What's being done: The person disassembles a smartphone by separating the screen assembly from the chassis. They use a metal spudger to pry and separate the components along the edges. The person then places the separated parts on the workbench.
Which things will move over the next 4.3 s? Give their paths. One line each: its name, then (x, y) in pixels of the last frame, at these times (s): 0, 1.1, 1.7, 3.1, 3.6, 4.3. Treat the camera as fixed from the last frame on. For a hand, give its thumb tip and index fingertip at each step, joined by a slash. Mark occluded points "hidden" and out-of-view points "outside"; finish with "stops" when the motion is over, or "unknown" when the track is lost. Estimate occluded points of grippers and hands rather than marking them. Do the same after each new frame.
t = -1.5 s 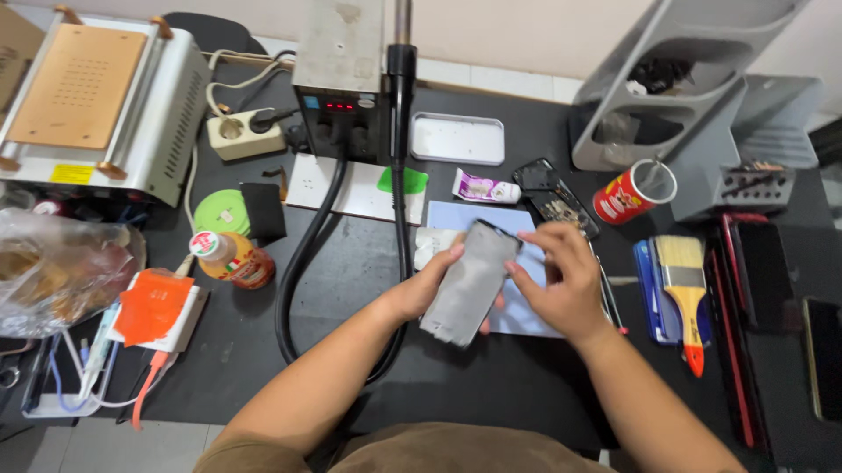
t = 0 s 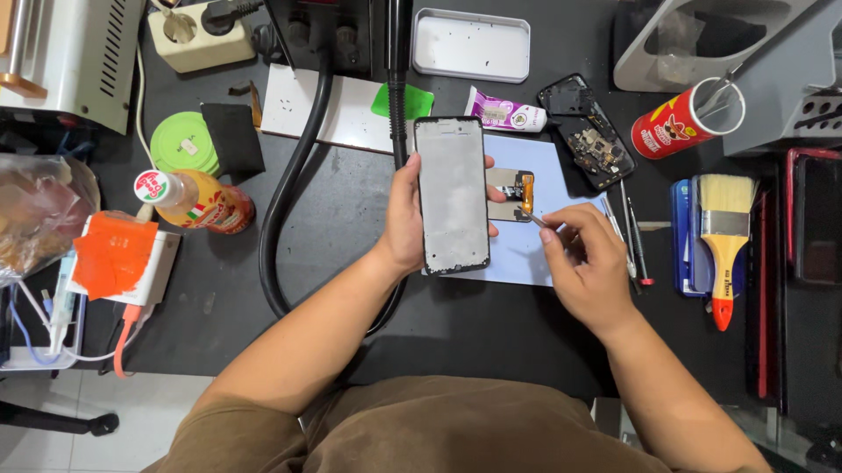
smartphone chassis with battery: (451, 194) (488, 222) (482, 246) (484, 253) stops
thin metal spudger: (553, 230) (626, 211) (583, 231) (512, 196) stops
left hand: (413, 152)/(488, 160) (506, 239)/(514, 189) (517, 286)/(534, 224) (499, 202)/(482, 205) (502, 202)/(492, 197) (507, 198)/(492, 198)
right hand: (544, 234)/(549, 222) (620, 204)/(626, 191) (657, 172)/(643, 169) (535, 196)/(533, 190) (525, 201)/(531, 198) (531, 198)/(540, 193)

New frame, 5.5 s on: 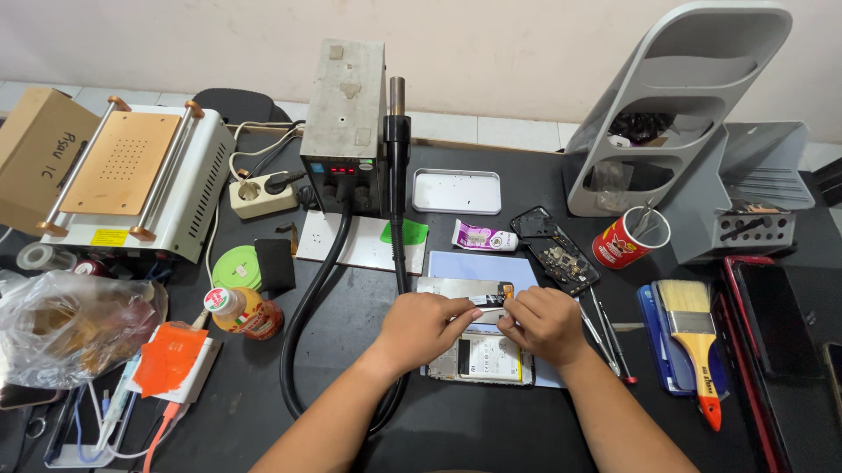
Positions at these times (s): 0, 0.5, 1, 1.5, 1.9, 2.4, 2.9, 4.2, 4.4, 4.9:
thin metal spudger: (484, 309) (484, 307) (486, 310) (482, 312) (477, 324) (477, 323) (475, 322) (477, 325) (478, 326) (466, 306)
left hand: (477, 314)/(469, 316) (474, 313)/(468, 310) (476, 317)/(469, 312) (480, 320)/(475, 310) (486, 327)/(477, 321) (485, 329)/(475, 324) (480, 325)/(474, 320) (483, 333)/(487, 316) (478, 336)/(490, 319) (475, 308)/(468, 299)
right hand: (500, 314)/(510, 310) (505, 311)/(510, 308) (510, 317)/(515, 312) (508, 322)/(518, 320) (519, 328)/(528, 331) (519, 328)/(523, 331) (513, 329)/(522, 329) (525, 333)/(528, 331) (530, 335)/(532, 333) (529, 326)/(533, 324)

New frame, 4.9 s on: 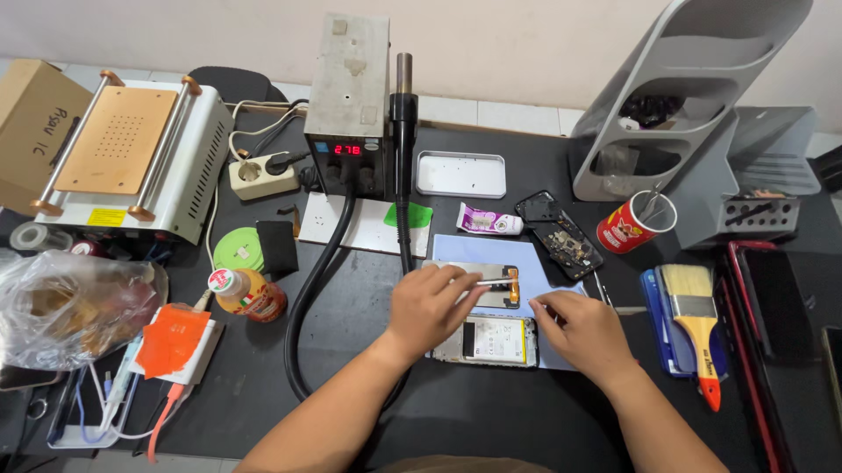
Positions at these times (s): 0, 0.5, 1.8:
right hand: (535, 306)/(539, 305) (549, 291)/(585, 249) (640, 375)/(677, 384)

